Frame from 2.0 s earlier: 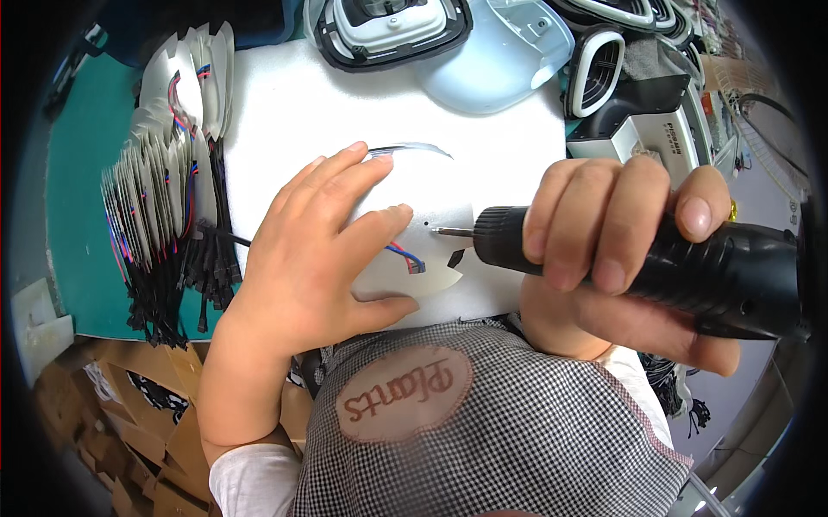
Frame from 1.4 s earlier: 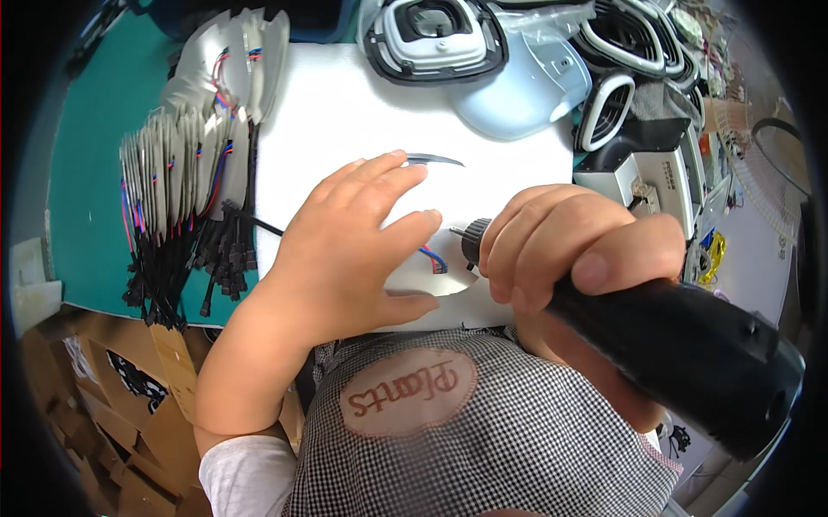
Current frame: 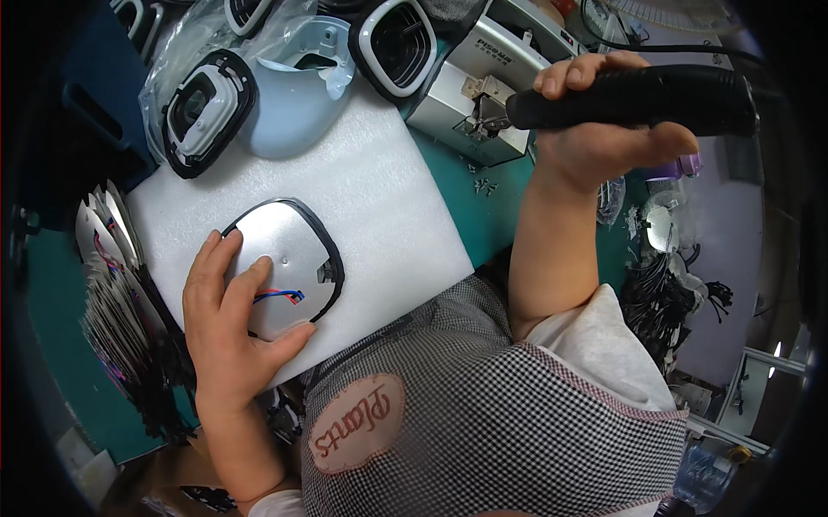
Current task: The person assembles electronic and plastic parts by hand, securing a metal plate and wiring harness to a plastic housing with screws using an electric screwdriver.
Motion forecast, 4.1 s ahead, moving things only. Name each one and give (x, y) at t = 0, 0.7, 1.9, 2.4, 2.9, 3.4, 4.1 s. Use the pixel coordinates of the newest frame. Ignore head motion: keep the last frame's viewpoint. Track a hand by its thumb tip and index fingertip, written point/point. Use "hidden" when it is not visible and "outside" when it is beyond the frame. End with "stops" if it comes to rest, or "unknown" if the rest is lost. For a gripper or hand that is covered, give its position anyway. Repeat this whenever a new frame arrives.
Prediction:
black electric screwdriver: (630, 101) (607, 97) (381, 267) (248, 322) (248, 322) (192, 382) (192, 351)
housing with wired metal plate: (278, 265) (277, 266) (233, 297) (263, 282) (268, 278) (262, 280) (252, 287)
left hand: (294, 328)/(263, 269) (297, 326)/(258, 266) (300, 346)/(265, 292) (301, 336)/(207, 242) (298, 333)/(210, 246) (299, 326)/(212, 248) (302, 343)/(202, 250)
right hand: (696, 183)/(604, 48) (688, 179)/(591, 56) (650, 284)/(363, 162) (413, 491)/(165, 300) (375, 463)/(185, 300) (306, 509)/(145, 338) (354, 484)/(133, 328)

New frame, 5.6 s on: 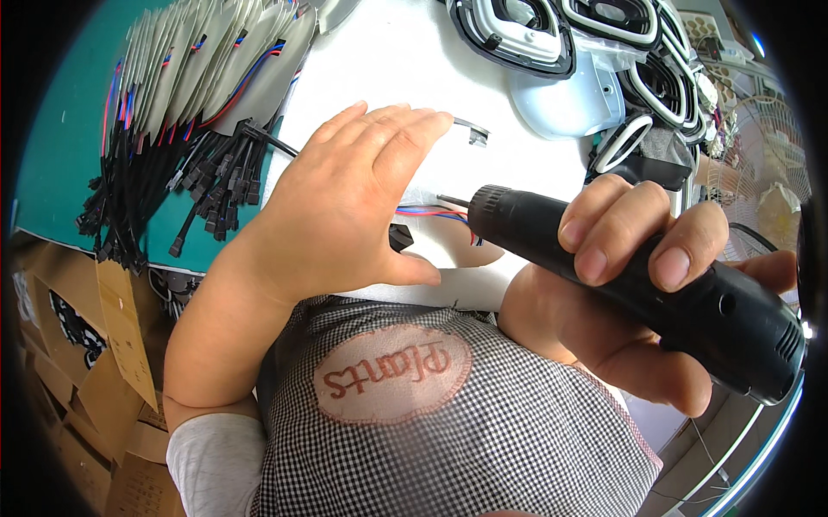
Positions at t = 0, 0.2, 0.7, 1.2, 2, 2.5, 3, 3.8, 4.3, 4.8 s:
black electric screwdriver: (634, 274) (634, 272) (644, 272) (671, 266) (671, 269) (661, 292) (661, 297) (658, 266) (661, 257) (667, 252)
housing with wired metal plate: hidden hidden (445, 193) (448, 194) (463, 190) (463, 190) (463, 190) (455, 195) stops
right hand: (644, 473)/(803, 273) (660, 442)/(787, 266) unknown

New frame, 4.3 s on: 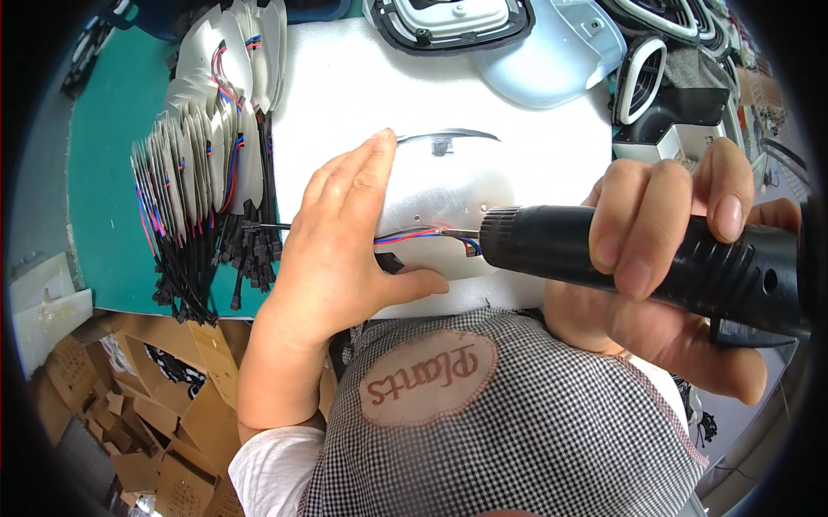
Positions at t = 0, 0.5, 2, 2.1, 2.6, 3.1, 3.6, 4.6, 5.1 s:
black electric screwdriver: (647, 258) (646, 256) (703, 261) (713, 257) (725, 278) (693, 200) (643, 175) (636, 142) (633, 141)
housing with wired metal plate: (440, 207) (437, 205) (431, 208) (429, 208) (407, 273) (199, 360) hidden hidden hidden
black and white plastic housing: (449, 17) (449, 17) (449, 17) (449, 17) (449, 17) (449, 17) (449, 17) outside (413, 198)
left hand: (416, 280)/(386, 132) (419, 274)/(392, 136) (436, 272)/(380, 130) (443, 279)/(394, 133) (418, 307)/(368, 294) (212, 362)/(195, 376) (201, 339)/(186, 351) (457, 50)/(421, 14) (449, 226)/(396, 212)

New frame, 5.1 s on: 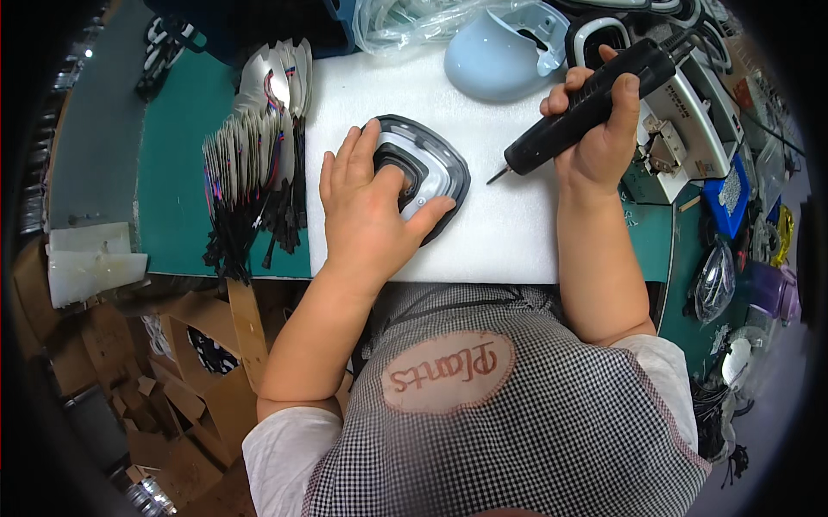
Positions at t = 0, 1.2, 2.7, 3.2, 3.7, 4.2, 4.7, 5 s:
black electric screwdriver: (591, 107) (643, 123) (639, 106) (645, 104) (625, 110) (607, 110) stops
black and white plastic housing: (409, 177) (441, 194) stops
clear plastic lens: hidden hidden hidden hidden (435, 15) (394, 124) (432, 186) (439, 192)
left hand: (442, 204)/(398, 190) (418, 73)/(420, 46) (423, 3)/outside outside (447, 6)/(443, 6) (393, 115)/(394, 104) (421, 179)/(409, 172) (429, 179)/(416, 175)
right hand: (634, 79)/(599, 51) (660, 129)/(641, 76) (642, 119)/(605, 63) (627, 117)/(614, 65) (642, 106)/(608, 59) (638, 93)/(610, 53) (641, 99)/(608, 55) (675, 125)/(635, 56)

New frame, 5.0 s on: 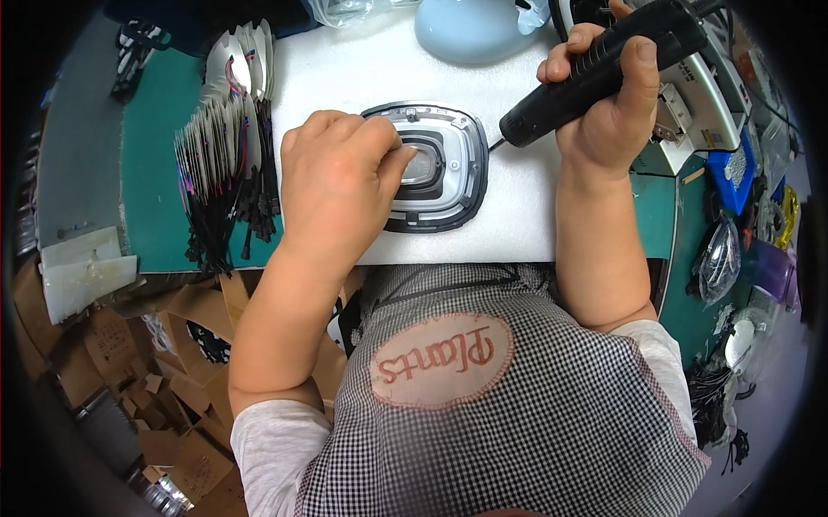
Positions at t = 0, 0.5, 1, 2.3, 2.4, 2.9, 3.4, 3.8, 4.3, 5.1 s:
black plastic retaining ring: hidden hidden hidden hidden hidden (213, 67) (202, 63) (407, 164) (349, 139) (315, 143)
left hand: (404, 151)/(387, 148) (405, 156)/(389, 155) (410, 221)/(418, 172) (433, 240)/(434, 172) (406, 222)/(396, 155) (208, 68)/(207, 60) (192, 82)/(187, 74) (375, 194)/(379, 178) (335, 168)/(331, 156) (312, 159)/(307, 154)
right hand: (683, 86)/(633, 7) (689, 77)/(621, 4) (660, 66)/(608, 10) (663, 72)/(616, 17) (659, 67)/(612, 15) (657, 69)/(616, 19) (659, 74)/(615, 22) (659, 64)/(608, 7) (652, 50)/(600, 7) (680, 69)/(604, 5)

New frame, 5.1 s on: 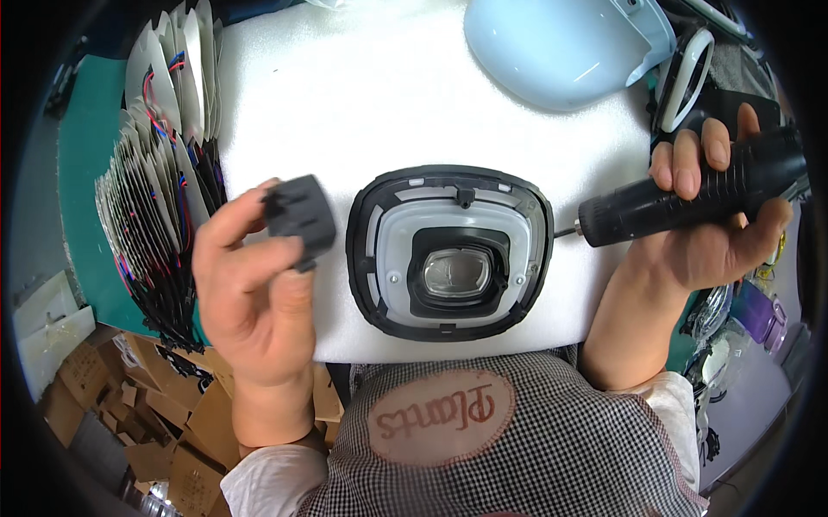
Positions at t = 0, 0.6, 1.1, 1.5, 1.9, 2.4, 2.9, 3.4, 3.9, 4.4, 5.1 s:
black electric screwdriver: (692, 190) (688, 172) (689, 177) (680, 181) (674, 185) (673, 192) (689, 157) (683, 149) (688, 151) (688, 157) (705, 180)
black and white plastic housing: (450, 255) (455, 254) (454, 258) (448, 257) (442, 249) (442, 263) (399, 306) (513, 431) (429, 258) (452, 267) (461, 274)
clear plastic lens: (455, 273) (461, 268) (459, 270) (449, 269) (442, 259) (438, 265) (420, 323) (544, 445) (430, 265) (451, 270) (458, 274)
black plastic retaining ring: (299, 222) (338, 184) stops
left hand: (300, 258)/(287, 239) (433, 312)/(443, 294) (456, 326)/(465, 293) (431, 306)/(443, 297) (437, 350)/(437, 317) (426, 339)/(410, 332) (208, 491)/(280, 225) outside/(457, 347) (433, 340)/(426, 343) (455, 348)/(440, 357) (347, 261)/(327, 240)
right hand: (781, 234)/(733, 100) (764, 182)/(719, 92) (771, 176)/(722, 97) (768, 167)/(720, 98) (771, 167)/(724, 100) (772, 172)/(721, 118) (743, 150)/(702, 82) (740, 139)/(696, 73) (746, 139)/(706, 76) (752, 150)/(708, 83) (770, 188)/(736, 99)

